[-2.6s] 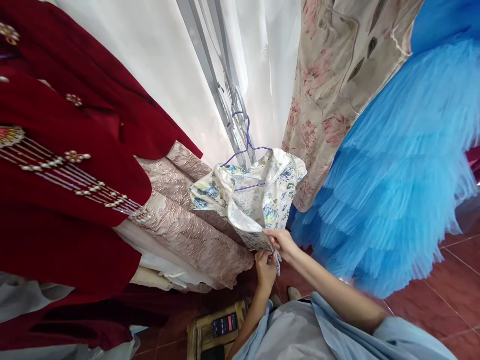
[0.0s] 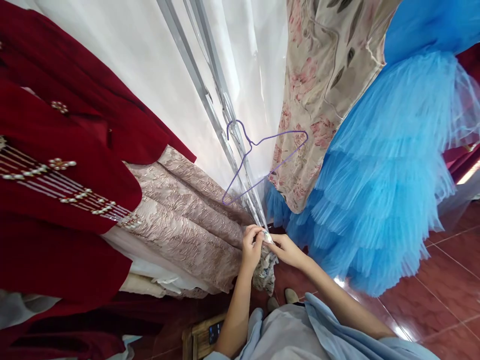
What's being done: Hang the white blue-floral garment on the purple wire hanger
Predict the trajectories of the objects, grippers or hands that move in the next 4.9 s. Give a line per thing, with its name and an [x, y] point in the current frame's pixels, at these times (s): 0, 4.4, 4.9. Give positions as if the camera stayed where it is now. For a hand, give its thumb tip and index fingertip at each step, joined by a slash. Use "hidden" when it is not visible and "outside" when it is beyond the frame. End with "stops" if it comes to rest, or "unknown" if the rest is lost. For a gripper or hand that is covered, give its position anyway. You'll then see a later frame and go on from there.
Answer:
white blue-floral garment: [265, 268] [252, 214] [247, 214]
right hand: [265, 243]/[267, 250] [266, 242]/[265, 240] [265, 250]/[266, 253]

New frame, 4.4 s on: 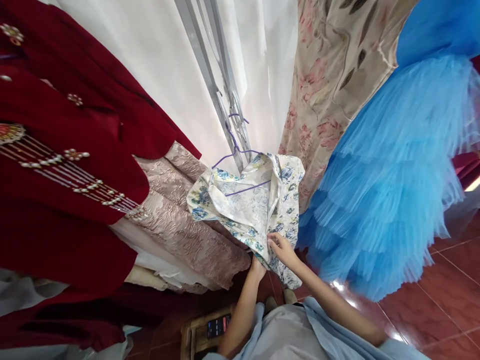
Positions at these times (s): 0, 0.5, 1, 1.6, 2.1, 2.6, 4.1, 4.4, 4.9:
white blue-floral garment: [255, 212] [250, 212] [251, 206] [248, 215] [254, 217] [256, 205] [244, 212] [274, 225] [295, 232]
right hand: [268, 241]/[267, 239] [266, 248]/[268, 251] [268, 253]/[269, 263] [243, 183]/[245, 192] [241, 172]/[242, 181] [241, 174]/[243, 183] [259, 241]/[260, 243] [257, 241]/[256, 237] [300, 188]/[299, 192]

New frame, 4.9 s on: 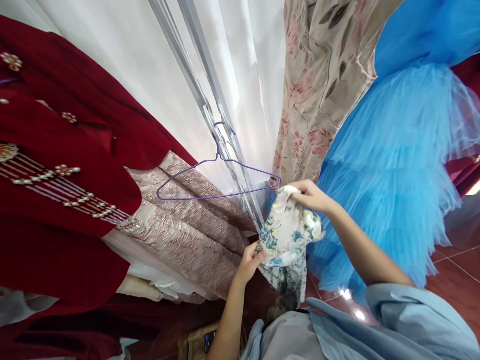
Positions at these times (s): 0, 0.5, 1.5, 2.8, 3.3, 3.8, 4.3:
white blue-floral garment: [287, 242] [262, 229] [246, 217] hidden [235, 231] [247, 218] [247, 212]
purple wire hanger: [219, 162] [219, 162] [221, 164] hidden hidden [239, 160] [239, 160]
left hand: [267, 250]/[271, 241] [214, 255]/[214, 254] [191, 182]/[192, 178] unknown
right hand: [290, 196]/[289, 201] [263, 169]/[265, 172] [256, 158]/[264, 163] [261, 355]/[232, 351] [269, 264]/[270, 264] [262, 259]/[266, 261] [260, 261]/[266, 268]

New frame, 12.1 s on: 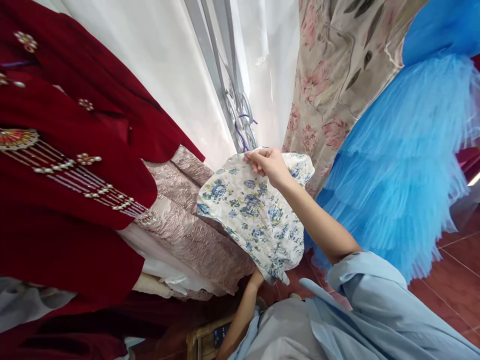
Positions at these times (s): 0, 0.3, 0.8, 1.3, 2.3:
white blue-floral garment: [257, 212] [265, 211] [259, 195] [266, 208] [296, 222]
left hand: [266, 248]/[266, 246] [217, 188]/[215, 175] [217, 146]/[219, 151] [207, 201]/[212, 200] [243, 250]/[247, 253]
right hand: [245, 153]/[247, 164] [252, 165]/[252, 174] [254, 195]/[254, 200] [268, 232]/[267, 230] [294, 141]/[295, 144]

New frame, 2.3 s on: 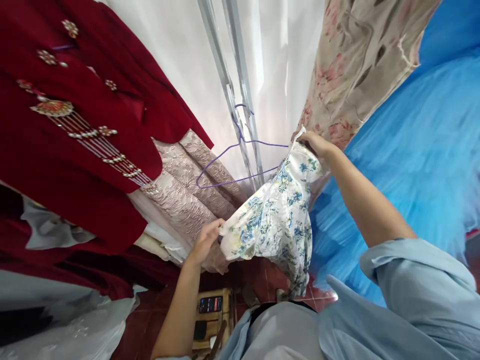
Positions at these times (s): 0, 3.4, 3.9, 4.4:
white blue-floral garment: [277, 218] [252, 203] [249, 207] [244, 212]
right hand: [294, 139]/[296, 142] [259, 238]/[259, 243] [247, 167]/[247, 173] [244, 146]/[246, 156]

